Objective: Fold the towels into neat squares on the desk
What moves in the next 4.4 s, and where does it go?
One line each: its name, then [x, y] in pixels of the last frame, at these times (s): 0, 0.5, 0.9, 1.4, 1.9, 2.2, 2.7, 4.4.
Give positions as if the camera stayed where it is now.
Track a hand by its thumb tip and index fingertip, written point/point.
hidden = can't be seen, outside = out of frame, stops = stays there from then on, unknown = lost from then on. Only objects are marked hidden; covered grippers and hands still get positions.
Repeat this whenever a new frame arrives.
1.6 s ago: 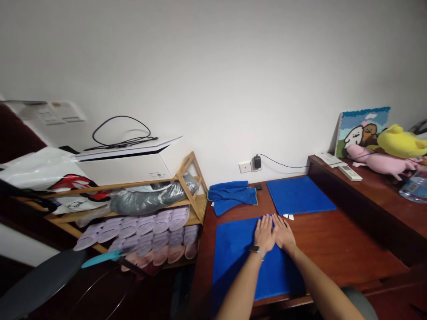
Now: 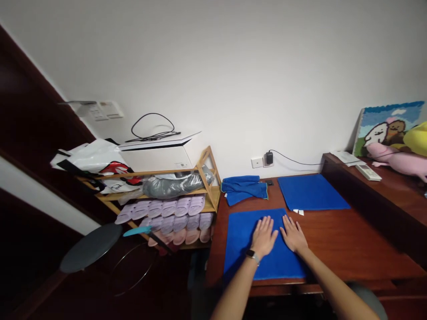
folded blue towel: [260, 246] [260, 246] [260, 246] [260, 246] [260, 246] [262, 247] [279, 264] [310, 188]
left hand: [273, 231]/[271, 218] [233, 235]/[230, 223] [274, 250]/[270, 232] [293, 249]/[288, 232] [241, 258]/[239, 243] [231, 287]/[237, 268] [226, 276]/[229, 266] [291, 201]/[292, 203]
right hand: [281, 229]/[283, 218] [281, 227]/[283, 217] [293, 249]/[293, 234] [290, 249]/[288, 234] [291, 249]/[289, 235] [307, 288]/[295, 272] [340, 277]/[330, 269] [349, 198]/[342, 196]

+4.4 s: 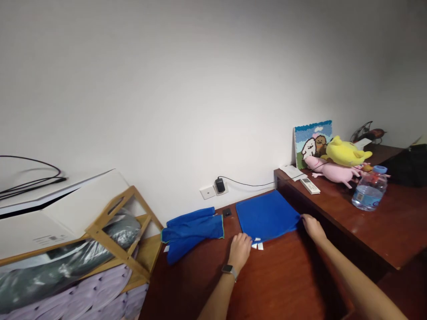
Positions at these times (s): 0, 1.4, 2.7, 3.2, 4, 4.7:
folded blue towel: [268, 216] [271, 224] stops
blue towel with green trim: [195, 228] [195, 228] [165, 206] [184, 302] outside outside
left hand: [250, 240]/[252, 242] [154, 317]/[162, 301] [154, 319]/[162, 300] [154, 307]/[166, 293] outside/[96, 314] unknown
right hand: [305, 218]/[300, 217] [220, 247]/[218, 245] [146, 142]/[151, 142] [112, 158]/[113, 154] [103, 205]/[108, 201] outside

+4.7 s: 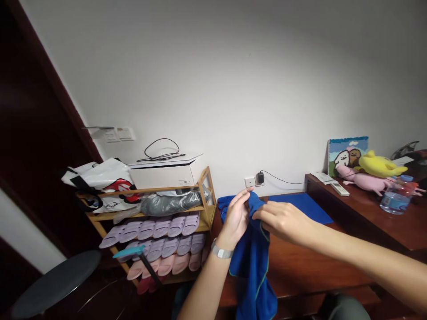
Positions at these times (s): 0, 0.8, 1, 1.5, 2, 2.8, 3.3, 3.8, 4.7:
blue towel with green trim: [254, 258] [268, 257] [262, 252] [276, 252] [293, 276] [268, 228] [271, 257] [271, 262] [269, 260]
right hand: [261, 219]/[255, 222] [285, 197]/[283, 198] [297, 190]/[295, 192] [381, 225]/[386, 215] [376, 219]/[372, 220] [344, 239]/[342, 240] [347, 281]/[343, 281] [344, 280]/[343, 282] [316, 255]/[315, 247]

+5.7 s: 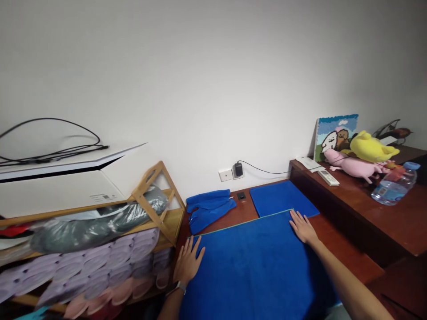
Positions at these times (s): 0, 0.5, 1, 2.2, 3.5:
blue towel with green trim: [254, 267] [247, 271] [252, 269] [250, 280] [246, 278]
left hand: [203, 249]/[200, 237] [202, 249]/[199, 237] [208, 256]/[208, 243] [200, 273]/[199, 257] outside/[190, 314]
right hand: [290, 221]/[289, 211] [282, 218]/[281, 209] [241, 247]/[239, 233] [281, 260]/[277, 243] [305, 273]/[300, 254]

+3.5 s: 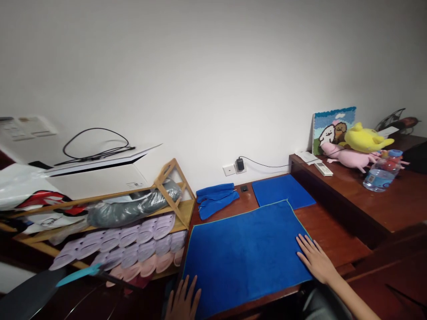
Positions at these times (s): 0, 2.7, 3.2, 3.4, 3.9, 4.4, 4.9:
blue towel with green trim: [246, 253] [215, 272] [221, 274] [217, 273] [199, 283] [221, 237] [233, 219]
right hand: [297, 252]/[294, 236] [193, 227]/[190, 229] [196, 232]/[194, 234] [198, 226]/[194, 228] [219, 209]/[221, 208] [264, 184]/[262, 181] [286, 187]/[285, 182]

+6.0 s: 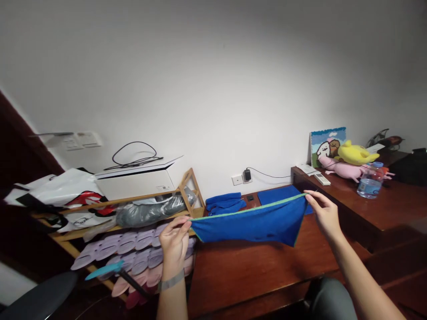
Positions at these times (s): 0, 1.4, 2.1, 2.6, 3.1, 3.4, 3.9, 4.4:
blue towel with green trim: [252, 224] [252, 265] [249, 262] [243, 263] [241, 260] [244, 261] [250, 266] [251, 261]
left hand: [190, 220]/[185, 219] [241, 245]/[240, 235] [238, 267]/[236, 253] [221, 286]/[224, 271] [224, 256]/[225, 247] [230, 280]/[225, 265] [236, 257]/[236, 245] [253, 232]/[253, 225]
right hand: [306, 195]/[304, 192] [259, 236]/[260, 226] [259, 252]/[258, 240] [264, 251]/[266, 238] [260, 253]/[268, 242] [261, 242]/[261, 230] [261, 234]/[264, 225] [258, 228]/[258, 219]

